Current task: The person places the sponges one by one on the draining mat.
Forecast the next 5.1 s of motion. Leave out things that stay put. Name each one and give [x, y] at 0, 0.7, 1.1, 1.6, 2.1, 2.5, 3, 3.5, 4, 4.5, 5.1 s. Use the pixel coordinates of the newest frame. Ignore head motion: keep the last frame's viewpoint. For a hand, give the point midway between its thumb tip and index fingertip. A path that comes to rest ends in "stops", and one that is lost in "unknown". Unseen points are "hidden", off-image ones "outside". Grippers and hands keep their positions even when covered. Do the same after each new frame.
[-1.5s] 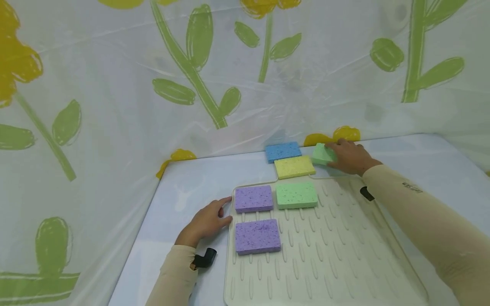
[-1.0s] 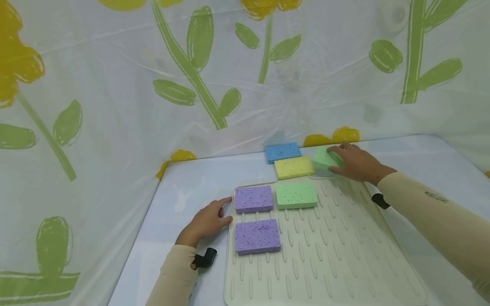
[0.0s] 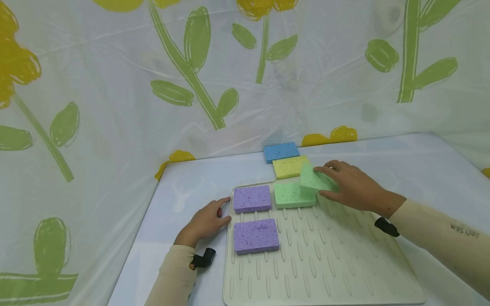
light green sponge: [318, 179] [309, 198] [307, 206] [304, 218] [302, 226] [302, 229] stops
right hand: [317, 183] [308, 202] [306, 212] [301, 223] [299, 231] [299, 235] [297, 234] [296, 211] [304, 176] [299, 168] [294, 168]

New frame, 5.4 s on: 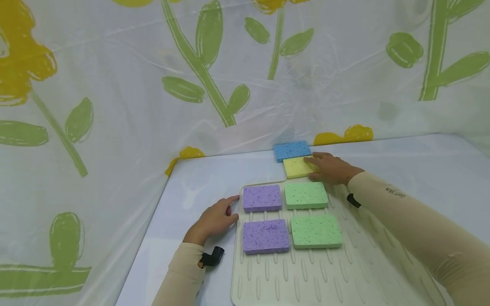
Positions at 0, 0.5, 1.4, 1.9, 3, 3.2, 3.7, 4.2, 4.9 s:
yellow sponge: [302, 167] [302, 166] [326, 166] [346, 178] [348, 192] stops
right hand: [305, 168] [305, 167] [331, 170] [353, 182] [353, 194] [346, 185] [323, 163] [308, 156] [299, 151]

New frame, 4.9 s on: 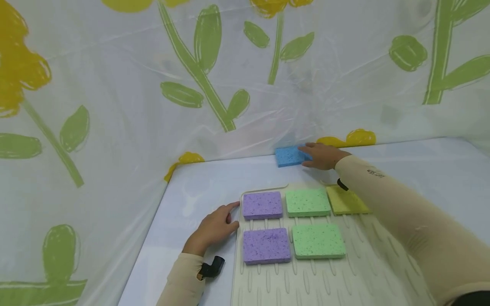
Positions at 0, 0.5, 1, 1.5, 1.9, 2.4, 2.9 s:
blue sponge: [293, 156] [294, 157] [294, 160] [297, 160] [308, 166] [321, 170] [347, 179]
right hand: [300, 157] [301, 160] [302, 164] [305, 163] [315, 169] [331, 175] [356, 185]

